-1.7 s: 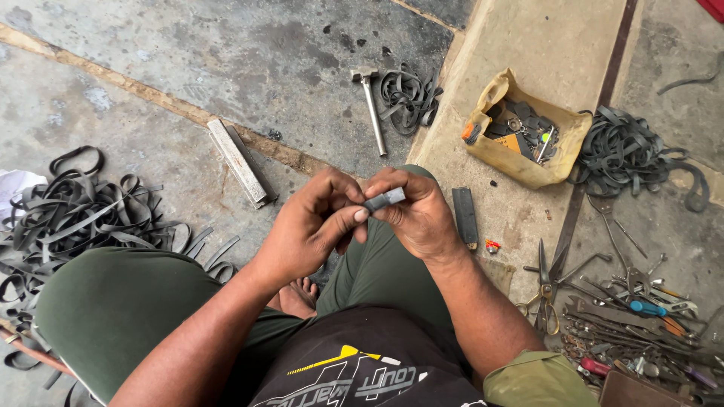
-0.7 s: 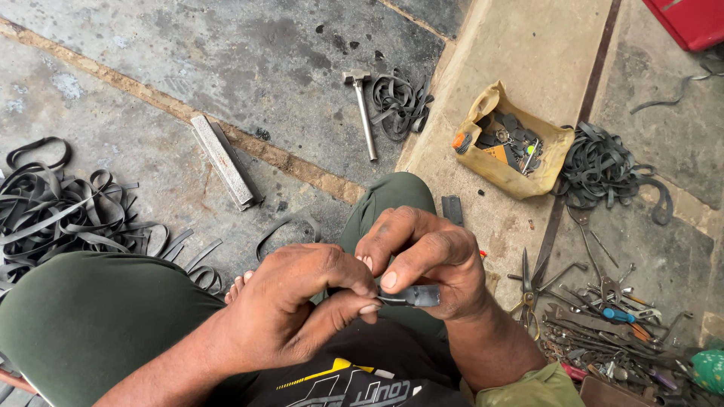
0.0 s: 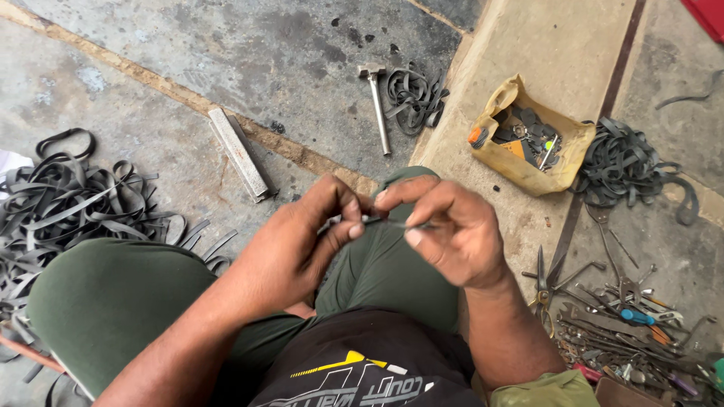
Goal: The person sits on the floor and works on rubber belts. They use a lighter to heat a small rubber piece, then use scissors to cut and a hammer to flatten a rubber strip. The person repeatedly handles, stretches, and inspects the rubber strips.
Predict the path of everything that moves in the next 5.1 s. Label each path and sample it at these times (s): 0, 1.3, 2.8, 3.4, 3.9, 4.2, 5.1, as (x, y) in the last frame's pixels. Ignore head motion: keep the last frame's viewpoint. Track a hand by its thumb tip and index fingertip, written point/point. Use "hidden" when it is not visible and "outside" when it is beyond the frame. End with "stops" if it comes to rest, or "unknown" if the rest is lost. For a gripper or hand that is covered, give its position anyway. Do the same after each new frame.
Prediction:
long dark grey rubber strip: (382, 220) (370, 203) (336, 222) (334, 188) (361, 176) (373, 176) (364, 172)
flat dark grey sanding block: (477, 212) (477, 212) (463, 215) (454, 200) (429, 212) (421, 225) (425, 220)
brass-handled scissors: (541, 295) (541, 295) (541, 295) (541, 295) (541, 295) (541, 295) (537, 245)
left hand: (359, 227)/(350, 213) (346, 214)/(361, 209) (328, 199)/(324, 211) (333, 46)/(332, 55) (410, 217)/(411, 207) (403, 214)/(404, 204) (412, 219)/(423, 203)
right hand: (412, 232)/(415, 218) (371, 203)/(376, 197) (462, 200)/(471, 202) (454, 214)/(465, 198) (415, 229)/(439, 211) (442, 237)/(451, 224) (529, 250)/(534, 241)

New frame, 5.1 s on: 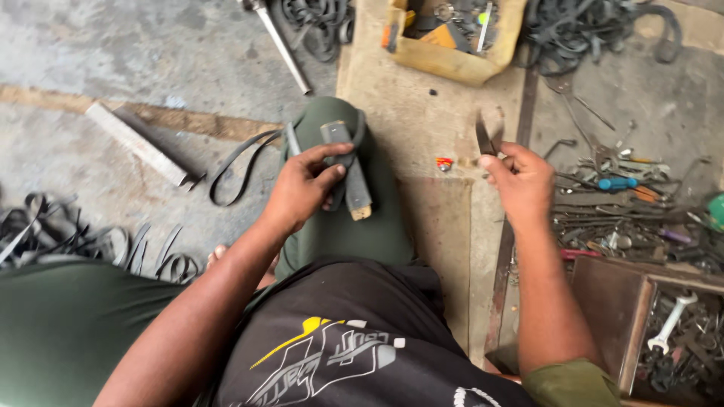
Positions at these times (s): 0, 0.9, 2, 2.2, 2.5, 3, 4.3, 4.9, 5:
long dark grey rubber strip: (271, 138) (276, 136) (271, 140) (270, 139) (270, 140) (270, 139) (257, 145) (259, 132) (250, 137)
flat dark grey sanding block: (348, 171) (353, 173) (353, 176) (354, 177) (355, 176) (355, 176) (369, 178) (492, 159) (486, 158)
brass-handled scissors: (489, 153) (412, 170) (377, 169) (365, 177) (365, 175) (384, 163) (382, 170) (506, 152) (496, 145)
left hand: (341, 171)/(350, 149) (349, 177)/(356, 140) (356, 189)/(325, 141) (356, 187)/(326, 141) (358, 187)/(330, 144) (357, 189)/(331, 144) (353, 169)/(341, 161) (173, 111)/(180, 116) (180, 150)/(183, 160)
right hand: (481, 161)/(485, 149) (409, 198)/(403, 167) (392, 192)/(400, 182) (387, 192)/(395, 179) (388, 192)/(400, 183) (391, 188)/(401, 179) (379, 208)/(393, 175) (499, 179)/(514, 167) (501, 158)/(525, 133)

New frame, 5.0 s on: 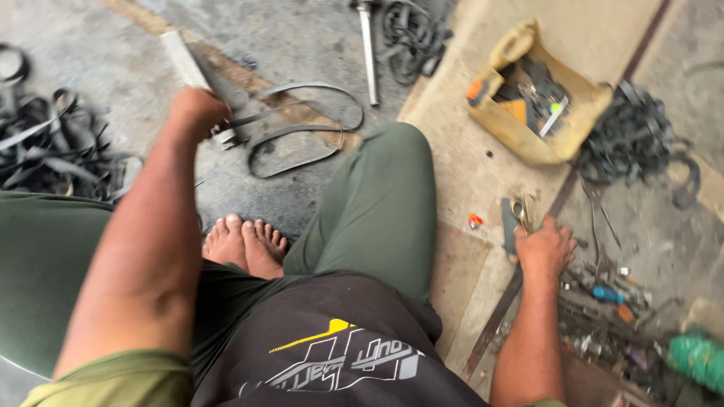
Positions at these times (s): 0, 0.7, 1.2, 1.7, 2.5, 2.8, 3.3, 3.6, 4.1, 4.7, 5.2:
long dark grey rubber strip: (303, 119) (282, 140) (283, 139) (258, 147) (287, 132) (292, 132) (295, 131) (290, 131) (291, 132) (296, 129) (275, 140)
steel hammer: (369, 49) (358, 38) (349, 13) (227, 58) (214, 122) (209, 129) (214, 123) (219, 127) (217, 126) (215, 117) (275, 54)
left hand: (233, 104)/(231, 114) (224, 130)/(218, 133) (214, 119)/(211, 125) (210, 115)/(206, 122) (204, 113)/(201, 119) (206, 114)/(202, 120) (206, 117)/(202, 122) (203, 114)/(202, 121) (207, 117)/(204, 122) (207, 117)/(204, 124) (222, 123)/(218, 131)
right hand: (518, 230)/(548, 217) (351, 66)/(380, 45) (337, 35)/(352, 33) (219, 83)/(233, 87) (205, 129)/(221, 114) (202, 133)/(219, 118) (205, 130)/(223, 117) (208, 132)/(226, 115) (211, 134)/(226, 120) (205, 123)/(221, 100) (272, 70)/(276, 48)

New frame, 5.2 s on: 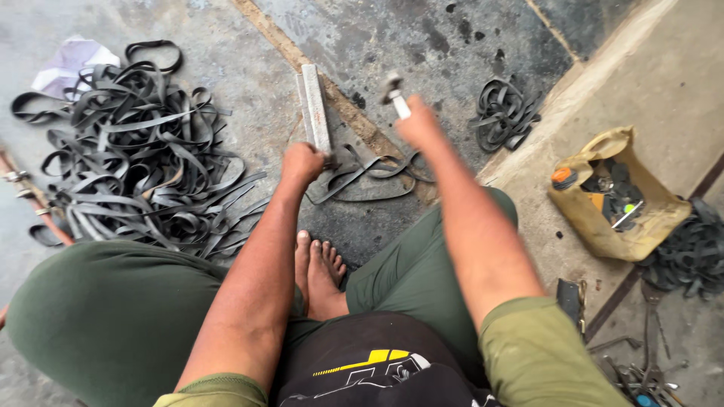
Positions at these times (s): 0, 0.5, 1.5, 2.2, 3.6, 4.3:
long dark grey rubber strip: (371, 175) (382, 178) (374, 205) (441, 166) (400, 206) (444, 179)
steel hammer: (400, 105) (488, 139) stops
left hand: (331, 150)/(323, 155) (390, 146)/(387, 148) (374, 208)/(384, 164) (391, 238)/(408, 222) (396, 230)/(405, 180) (401, 247)/(420, 212)
right hand: (394, 118)/(402, 100) (430, 104)/(404, 120) (420, 180)/(405, 201) (502, 88)/(505, 86) (401, 208)/(395, 218) (504, 79)/(494, 97)

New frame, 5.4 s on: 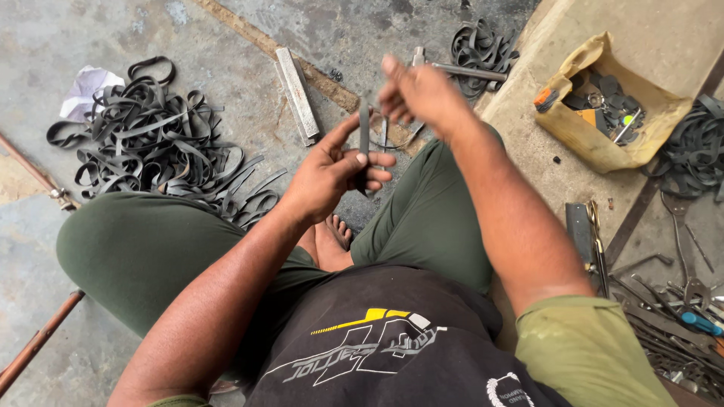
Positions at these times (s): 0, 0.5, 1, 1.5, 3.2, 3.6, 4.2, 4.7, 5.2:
long dark grey rubber strip: (364, 138) (422, 95) (406, 100) (373, 158) (429, 106) (431, 108) (380, 123) (384, 119) (385, 108)
left hand: (362, 157)/(365, 116) (373, 175)/(388, 160) (371, 182)/(387, 151) (366, 171)/(375, 133) (374, 182)/(391, 175) (374, 190)/(392, 177) (353, 115)/(372, 97) (352, 106)/(372, 82) (360, 116)/(377, 96)
right hand: (387, 64)/(383, 98) outside unknown

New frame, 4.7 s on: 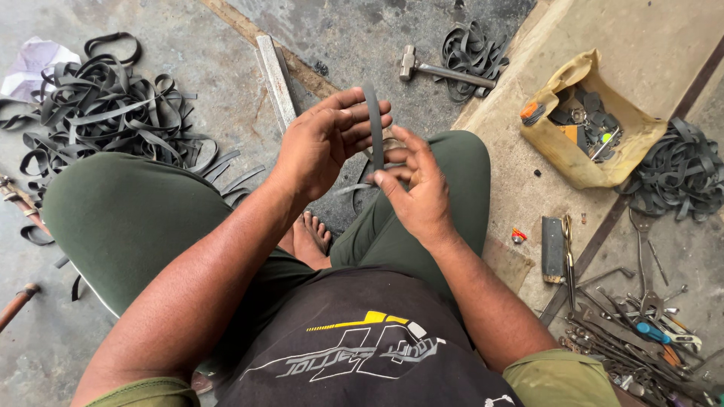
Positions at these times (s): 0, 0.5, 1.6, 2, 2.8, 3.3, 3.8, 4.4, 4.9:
long dark grey rubber strip: (374, 130) (376, 119) (370, 146) (373, 127) (367, 146) (371, 153) (371, 144) (365, 148) (364, 150)
left hand: (341, 116)/(363, 90) (348, 126)/(367, 104) (372, 141)/(377, 130) (381, 150)/(383, 114) (381, 170)/(385, 135) (379, 174)/(386, 151) (383, 166)/(388, 143) (371, 165)/(375, 154) (363, 168)/(369, 157)
right hand: (379, 172)/(397, 126) (378, 150)/(379, 128) (399, 161)/(396, 146) (391, 151)/(390, 148) (394, 167)/(394, 160) (394, 170)/(396, 164) (393, 165)/(395, 161) (389, 185)/(388, 167) (390, 190)/(392, 171)

